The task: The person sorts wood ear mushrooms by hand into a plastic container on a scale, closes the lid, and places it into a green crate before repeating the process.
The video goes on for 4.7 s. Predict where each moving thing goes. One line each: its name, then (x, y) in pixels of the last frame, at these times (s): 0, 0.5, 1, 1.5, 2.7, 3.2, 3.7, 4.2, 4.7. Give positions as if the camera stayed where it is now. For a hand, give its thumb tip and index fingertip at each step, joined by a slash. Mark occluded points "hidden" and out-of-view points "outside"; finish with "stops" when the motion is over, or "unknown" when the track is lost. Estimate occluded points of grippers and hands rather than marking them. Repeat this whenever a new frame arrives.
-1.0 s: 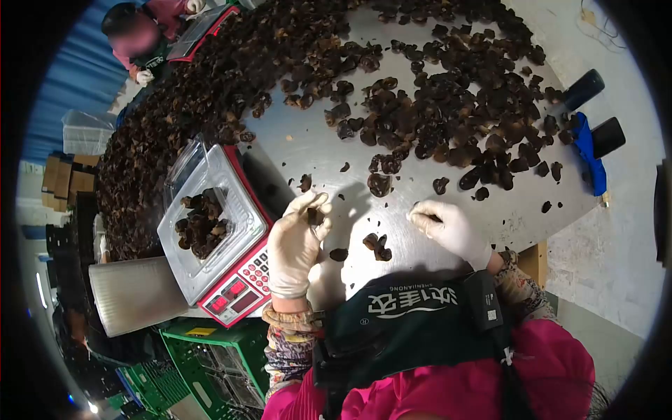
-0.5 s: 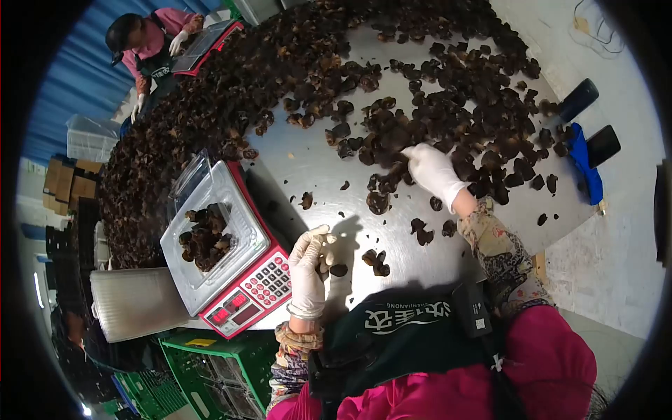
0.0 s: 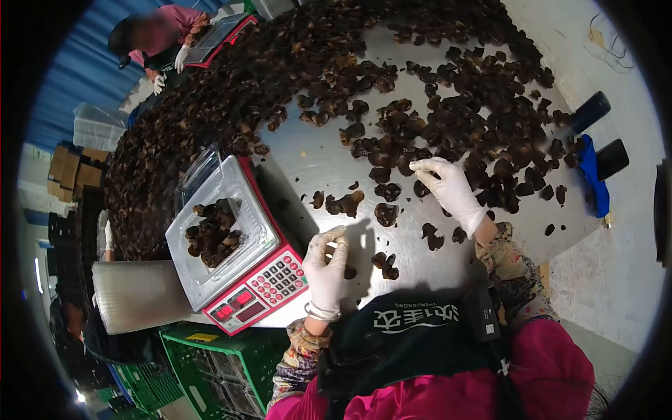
handful of dark wood ear mushrooms: (330, 252) (323, 216) (321, 225) (318, 235) (386, 222) (360, 273) (340, 290) (317, 289) (311, 281)
small bunch of dark wood ear mushrooms: hidden hidden hidden (426, 183) (449, 193) (384, 174) (351, 211) (350, 232) (315, 256)
left hand: (342, 240)/(340, 230) (332, 209)/(331, 200) (354, 205)/(344, 197) (306, 226)/(326, 223) (389, 226)/(387, 212) (370, 279)/(370, 281) (337, 288)/(344, 287) (322, 279)/(328, 264) (308, 261)/(321, 265)
right hand: (418, 172)/(412, 161) (393, 150)/(392, 147) (394, 189)/(393, 176) (425, 154)/(412, 169) (445, 182)/(428, 177) (379, 180)/(380, 174) (347, 216)/(348, 201) (356, 232)/(347, 222) (355, 257)/(331, 251)

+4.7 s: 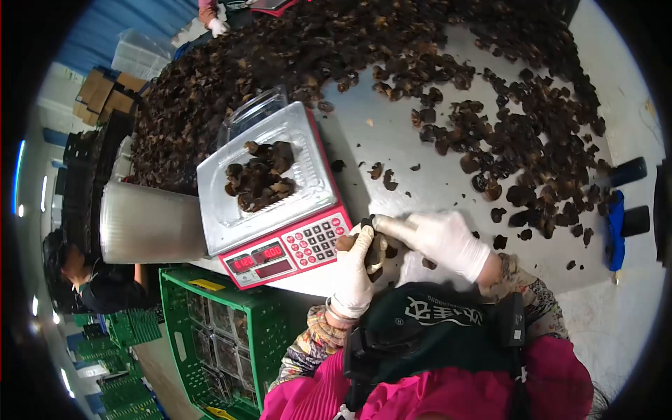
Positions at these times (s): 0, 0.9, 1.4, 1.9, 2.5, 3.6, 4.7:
left hand: (366, 227)/(378, 235) (212, 185)/(204, 167) (243, 184)/(239, 164) (193, 188)/(201, 179) (217, 251)/(217, 244) (216, 259)/(217, 253) (222, 261)/(220, 257)
right hand: (411, 236)/(390, 224) (269, 169)/(271, 151) (259, 191)/(261, 165) (436, 156)/(430, 146) (429, 124)/(438, 121) (425, 128)/(421, 127) (397, 96)/(396, 92)

